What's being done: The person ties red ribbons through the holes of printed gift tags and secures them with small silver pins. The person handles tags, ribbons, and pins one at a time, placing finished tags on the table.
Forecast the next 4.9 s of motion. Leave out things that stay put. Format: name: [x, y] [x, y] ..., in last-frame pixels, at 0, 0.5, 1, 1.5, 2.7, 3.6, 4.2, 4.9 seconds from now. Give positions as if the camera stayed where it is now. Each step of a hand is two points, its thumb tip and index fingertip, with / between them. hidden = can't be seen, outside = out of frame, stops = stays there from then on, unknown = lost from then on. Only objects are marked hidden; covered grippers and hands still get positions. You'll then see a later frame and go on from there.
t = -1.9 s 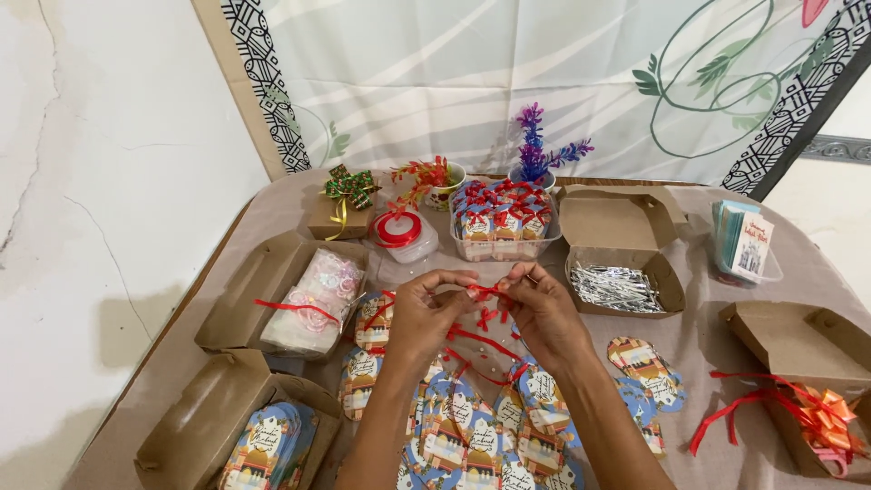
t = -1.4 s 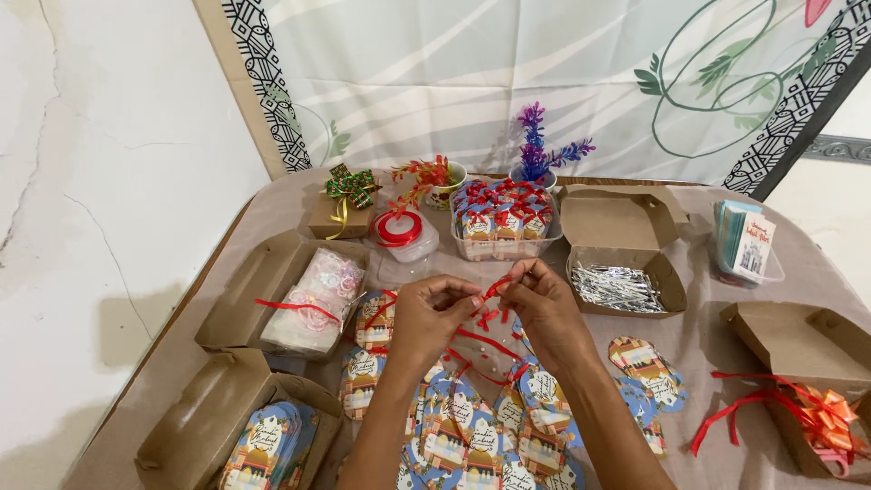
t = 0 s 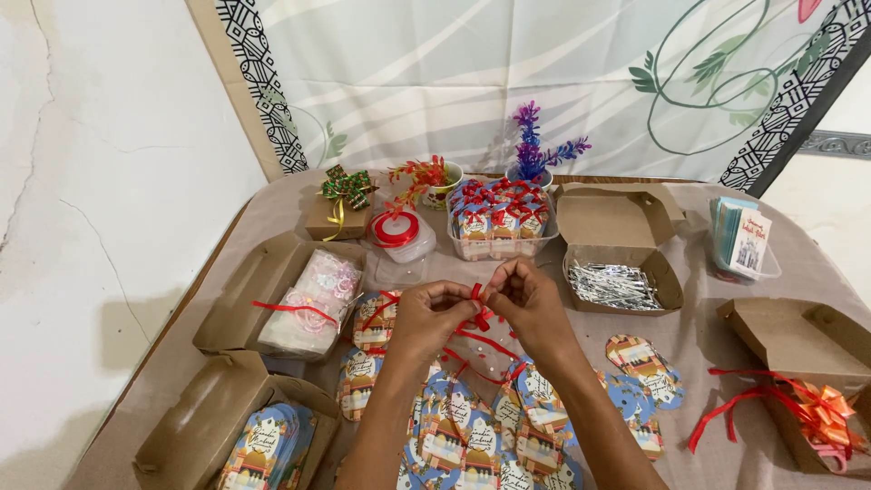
left hand: [480, 306]/[475, 295] [488, 308]/[480, 302] [489, 314]/[483, 305] [490, 312]/[480, 304] [479, 301]/[460, 280] [476, 292]/[449, 282] [489, 310]/[472, 292] [489, 322]/[479, 297]
right hand: [482, 300]/[489, 286] [483, 297]/[491, 286] [483, 292]/[503, 283] [481, 292]/[497, 279] [473, 305]/[472, 296] [485, 310]/[484, 302] stops

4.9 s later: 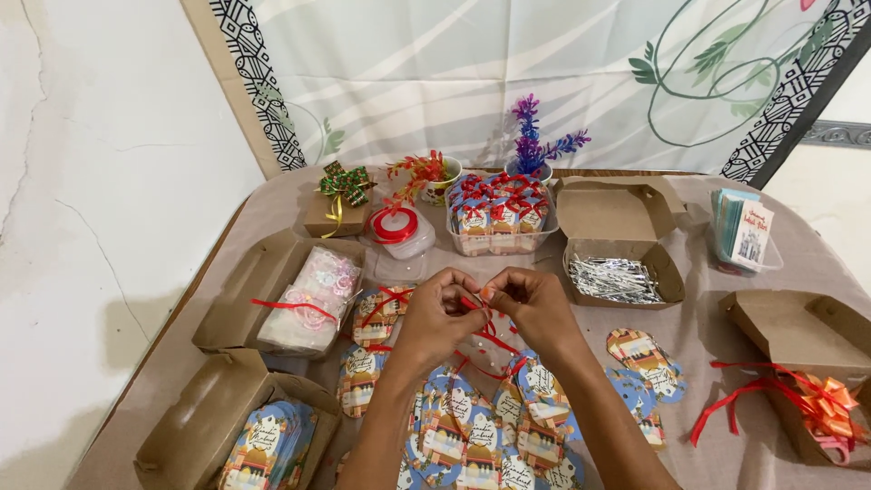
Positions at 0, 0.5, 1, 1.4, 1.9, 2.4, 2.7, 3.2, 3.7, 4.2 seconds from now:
right hand: [480, 293]/[481, 296] [587, 270]/[591, 268] [621, 287]/[619, 280] [625, 286]/[619, 284] [632, 274]/[626, 268] [625, 253]/[626, 246] [645, 245]/[645, 240] [632, 258]/[639, 250] [619, 308]/[608, 288] [625, 302]/[615, 294]

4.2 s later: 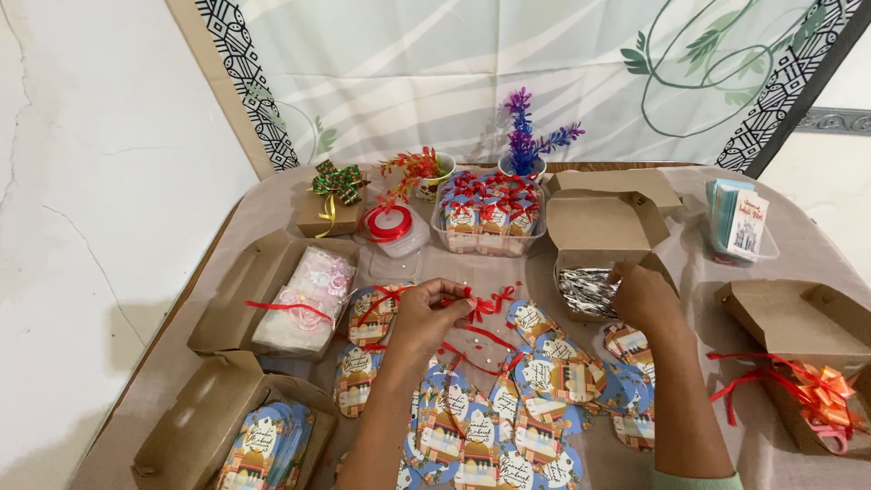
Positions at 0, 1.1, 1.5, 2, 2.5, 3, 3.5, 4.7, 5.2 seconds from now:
red ribbon bow: [471, 302] [472, 301] [471, 299] [465, 286] [459, 277] [462, 279] [465, 279] [481, 293] [482, 291]
silver twist-tie pin: hidden [618, 280] [592, 251] [498, 279] [460, 274] [457, 272] [458, 276] [473, 285] [480, 283]
left hand: [474, 305]/[470, 295] [471, 304]/[469, 293] [471, 308]/[467, 295] [462, 290]/[456, 280] [457, 281]/[448, 271] [464, 282]/[454, 272] [461, 285]/[450, 270] [480, 303]/[464, 274] [482, 293]/[474, 282]
right hand: [620, 296]/[610, 288] [624, 294]/[622, 290] [614, 266]/[611, 251] [509, 287]/[500, 282] [470, 297]/[467, 292] [469, 298]/[477, 282] [467, 303]/[467, 289] [495, 267]/[480, 276] [480, 285]/[485, 280]

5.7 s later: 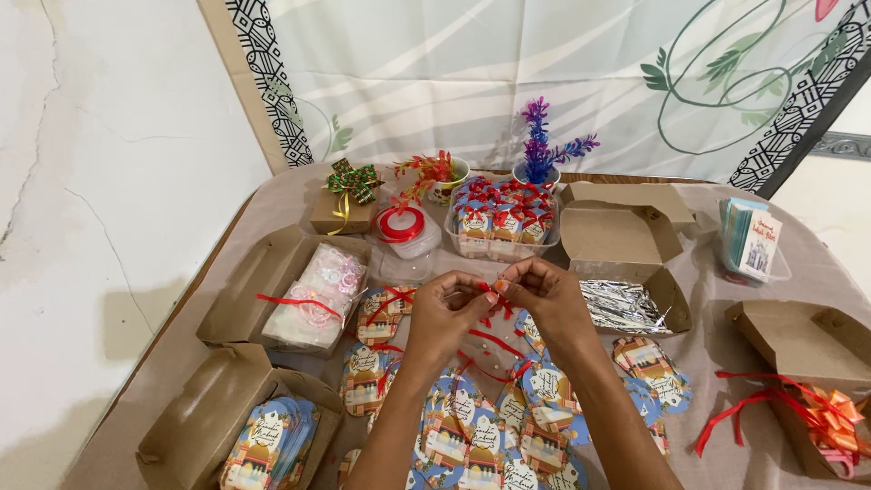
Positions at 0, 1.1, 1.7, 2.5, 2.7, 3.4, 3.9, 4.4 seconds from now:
left hand: [494, 298]/[486, 286] [498, 308]/[492, 296] [498, 306]/[490, 294] [501, 306]/[486, 292] [498, 308]/[483, 289] [507, 311]/[489, 292] [493, 306]/[477, 290] [500, 306]/[481, 289]

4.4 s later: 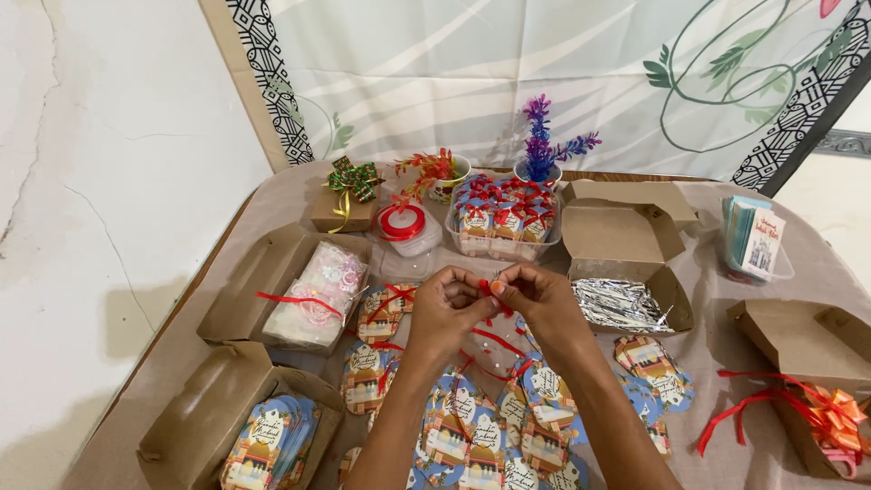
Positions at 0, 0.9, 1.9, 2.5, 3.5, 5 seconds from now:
red ribbon bow: [491, 291] [519, 282] [526, 275] [497, 296] [494, 296] [498, 282]
silver twist-tie pin: [495, 280] [527, 265] [536, 258] hidden [489, 282] [481, 270]
printed gift tag: hidden [571, 367] [573, 366] [493, 280] [493, 301] [490, 318]
left hand: [500, 304]/[482, 287] [498, 310]/[486, 288] [542, 386]/[559, 372] [489, 286]/[487, 271] [487, 294]/[488, 282] [482, 275]/[488, 280]
right hand: [492, 287]/[491, 290] [520, 273]/[522, 277] [529, 260]/[537, 270] [498, 288]/[494, 284] [499, 298]/[492, 293] [498, 291]/[502, 270]

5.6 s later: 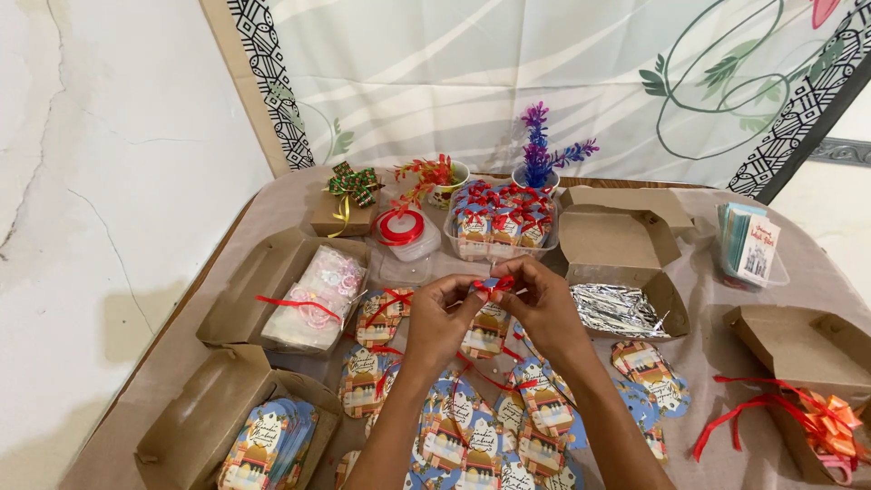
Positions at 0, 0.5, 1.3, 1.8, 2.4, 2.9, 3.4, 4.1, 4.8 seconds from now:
right hand: [490, 294]/[492, 274] [487, 294]/[484, 276] [492, 300]/[489, 285] [491, 297]/[486, 281] [490, 297]/[485, 282] [490, 299]/[486, 290] stops

